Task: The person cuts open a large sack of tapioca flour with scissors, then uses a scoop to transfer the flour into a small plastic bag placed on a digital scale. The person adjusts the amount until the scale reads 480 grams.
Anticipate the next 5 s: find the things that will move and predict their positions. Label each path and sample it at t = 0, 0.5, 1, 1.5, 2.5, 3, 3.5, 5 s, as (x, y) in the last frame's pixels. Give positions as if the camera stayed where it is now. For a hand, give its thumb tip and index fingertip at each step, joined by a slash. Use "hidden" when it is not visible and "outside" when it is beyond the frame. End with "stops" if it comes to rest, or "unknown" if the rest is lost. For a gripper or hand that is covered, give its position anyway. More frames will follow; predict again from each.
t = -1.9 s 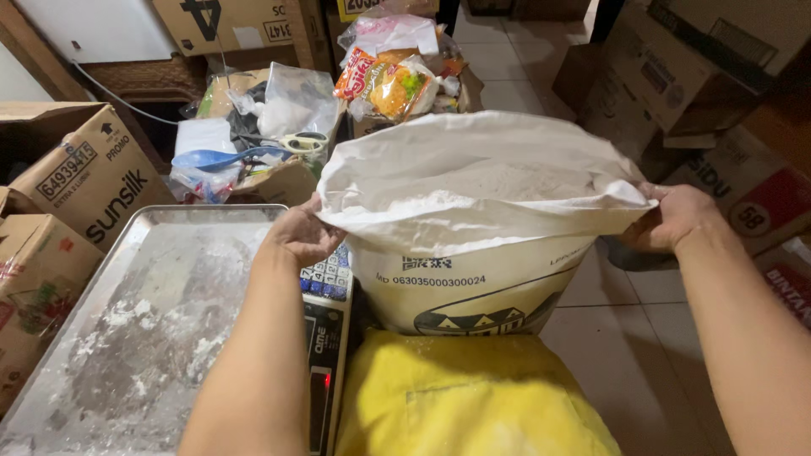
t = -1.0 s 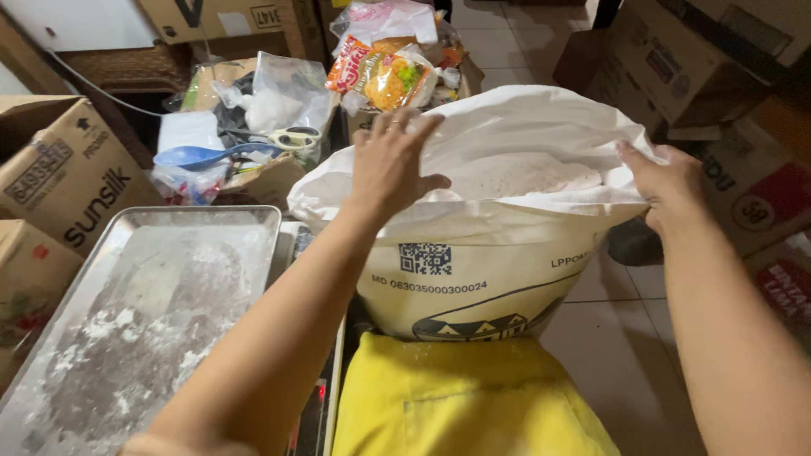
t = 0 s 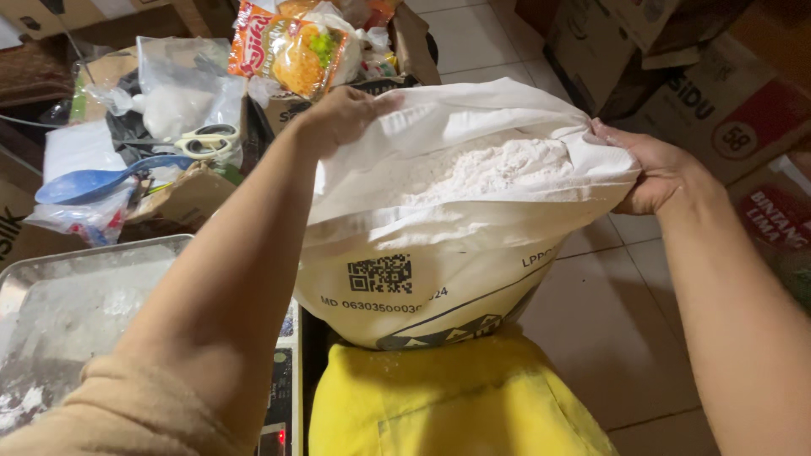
large white flour sack: (450, 209) (460, 215) (427, 223) (429, 234) (436, 232) (417, 227) (442, 218) (430, 231)
left hand: (396, 104)/(381, 123) (360, 77)/(357, 86) (420, 225)/(406, 176) (425, 282)/(440, 270) (390, 349)/(404, 308) (342, 197)/(338, 175) (437, 108)/(436, 80) (274, 230)/(260, 220)
right hand: (601, 123)/(578, 135) (626, 148)/(595, 146) (552, 177)/(532, 215) (546, 184)/(511, 215) (556, 238)/(524, 213) (562, 134)/(563, 111) (524, 102)/(530, 97) (540, 222)/(571, 222)

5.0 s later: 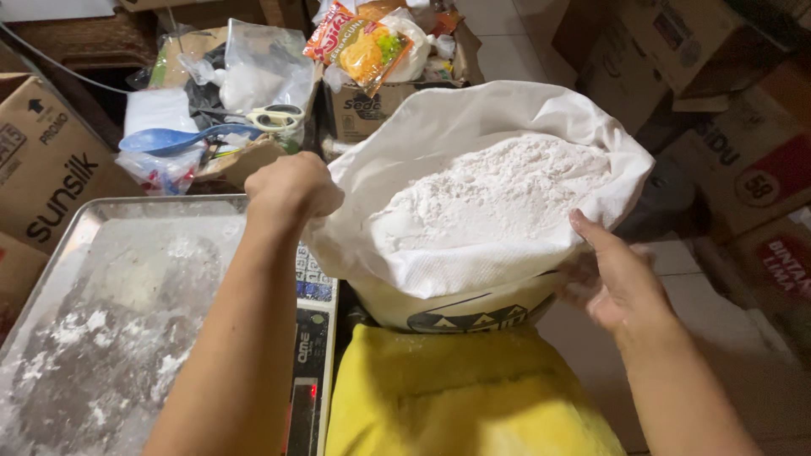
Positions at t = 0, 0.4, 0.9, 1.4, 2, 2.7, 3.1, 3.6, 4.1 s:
large white flour sack: (475, 213) (473, 210) (466, 212) (463, 219) (473, 233) stops
left hand: (328, 197)/(314, 187) (324, 163)/(337, 171) (333, 168)/(349, 175) (327, 226)/(335, 215) (332, 241)/(328, 240) (238, 408)/(224, 388) (216, 397)/(211, 371) (246, 360)/(243, 329) (318, 252)/(328, 250)
right hand: (575, 219)/(600, 228) (557, 237)/(517, 238) (549, 237)/(521, 245) (537, 265)/(518, 241) (587, 251)/(616, 218) (302, 286)/(301, 244) (289, 268)/(282, 227) (333, 245)/(327, 214) (384, 215)/(387, 212)

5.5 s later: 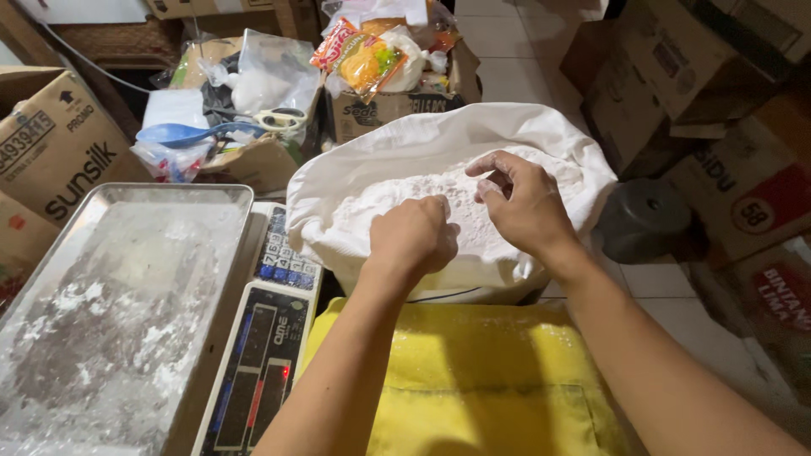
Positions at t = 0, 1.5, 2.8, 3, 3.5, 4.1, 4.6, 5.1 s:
left hand: (455, 230)/(439, 222) (379, 210)/(386, 173) (147, 353)/(128, 319) (68, 418)/(3, 387) outside outside outside outside
right hand: (481, 189)/(473, 173) (435, 167)/(445, 163) (158, 313)/(153, 295) (88, 382)/(74, 365) outside outside outside outside

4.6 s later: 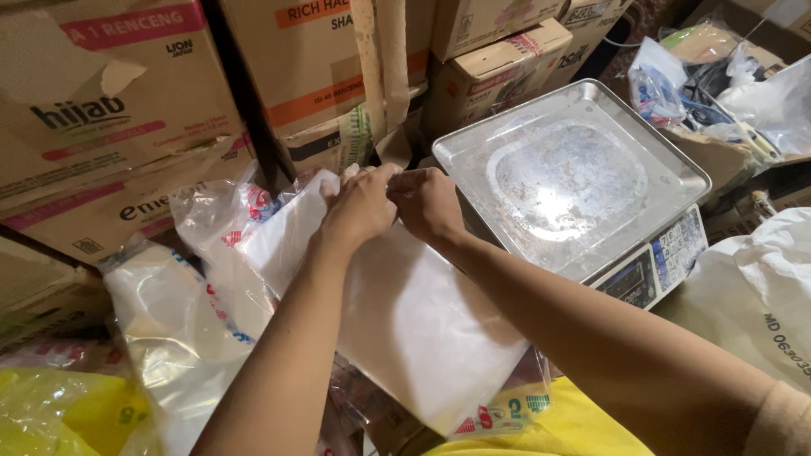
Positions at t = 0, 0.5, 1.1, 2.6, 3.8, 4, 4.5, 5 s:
small clear plastic bag: (387, 291) (418, 185) (403, 130) (486, 128) (476, 152) (496, 136) (537, 137) (544, 156)
left hand: (386, 204)/(393, 173) (405, 123)/(385, 126) (325, 71)/(329, 80) (452, 118)/(459, 124) (443, 134)/(429, 112) (453, 135)/(438, 135) (511, 122)/(512, 114) (488, 122)/(506, 93)
right hand: (391, 193)/(389, 186) (418, 94)/(419, 91) (517, 121)/(511, 130) (491, 116)/(489, 124) (500, 159)/(511, 119) (521, 130)/(550, 105) (544, 105)/(575, 85) (578, 135)/(608, 108)

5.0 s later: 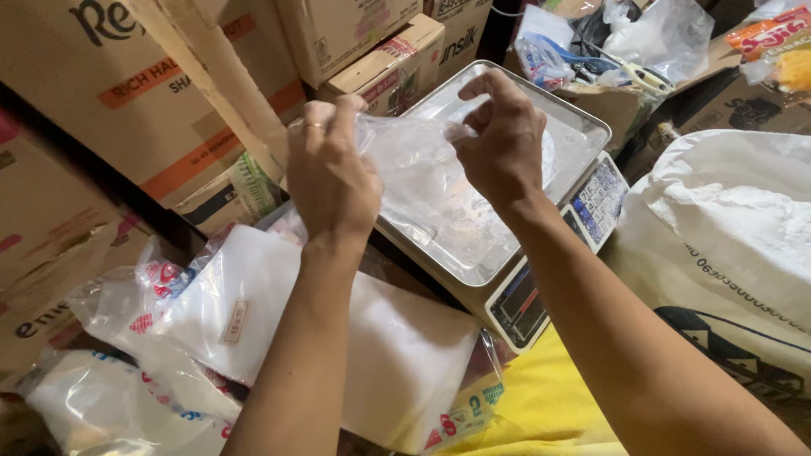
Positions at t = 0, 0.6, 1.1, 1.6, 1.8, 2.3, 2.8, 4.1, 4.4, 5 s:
small clear plastic bag: (412, 165) (436, 133) (466, 138) (467, 134) (479, 119) (535, 132) (564, 78) (640, 100) (717, 101) (693, 132)
blue plastic spoon: (558, 52) (558, 52) (558, 52) (558, 52) (558, 52) (558, 52) (568, 42) (714, 79) outside outside
left hand: (354, 147)/(359, 116) (397, 103)/(395, 108) (411, 115)/(414, 127) (442, 116)/(435, 130) (441, 123)/(432, 116) (495, 120)/(525, 110) (536, 82)/(529, 55) (623, 117)/(617, 80) (699, 123)/(696, 72) (763, 199)/(749, 144)
right hand: (449, 130)/(465, 98) (571, 133)/(578, 126) (503, 119)/(529, 104) (479, 142)/(479, 124) (503, 152)/(508, 102) (561, 130)/(551, 112) (598, 65)/(597, 46) (749, 100)/(747, 97) outside outside

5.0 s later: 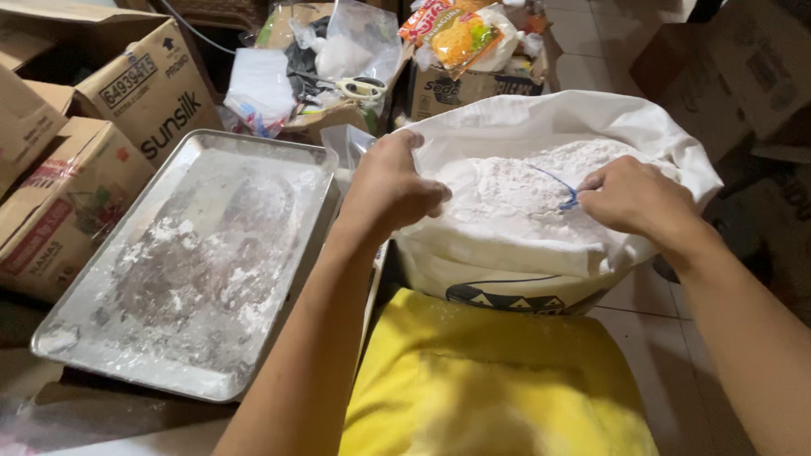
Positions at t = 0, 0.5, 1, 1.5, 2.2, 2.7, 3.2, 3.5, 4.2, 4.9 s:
small clear plastic bag: (361, 158) (376, 149) (422, 129) (427, 145) (241, 122) (111, 168) (173, 152) (275, 144) (314, 165) (363, 178)
blue plastic spoon: (560, 196) (568, 193) (541, 141) (486, 88) (359, 35) (278, 86) (279, 93) stops
translucent plastic scoop: hidden hidden hidden hidden hidden hidden hidden hidden (544, 102) (484, 178)
left hand: (438, 193)/(413, 144) (479, 192)/(454, 193) (505, 160)/(494, 154) (438, 123)/(433, 95) (211, 72)/(211, 20) (82, 157)/(49, 100) (163, 157)/(133, 116) (269, 156)/(218, 104) (308, 185)/(263, 120) (357, 190)/(307, 119)
right hand: (599, 207)/(586, 197) (625, 182)/(623, 191) (574, 125)/(571, 118) (549, 89)/(529, 66) (407, 43)/(411, 60) (291, 86)/(290, 88) (271, 133)/(271, 107) (414, 164)/(409, 107) (540, 161)/(596, 47) (514, 210)/(481, 138)

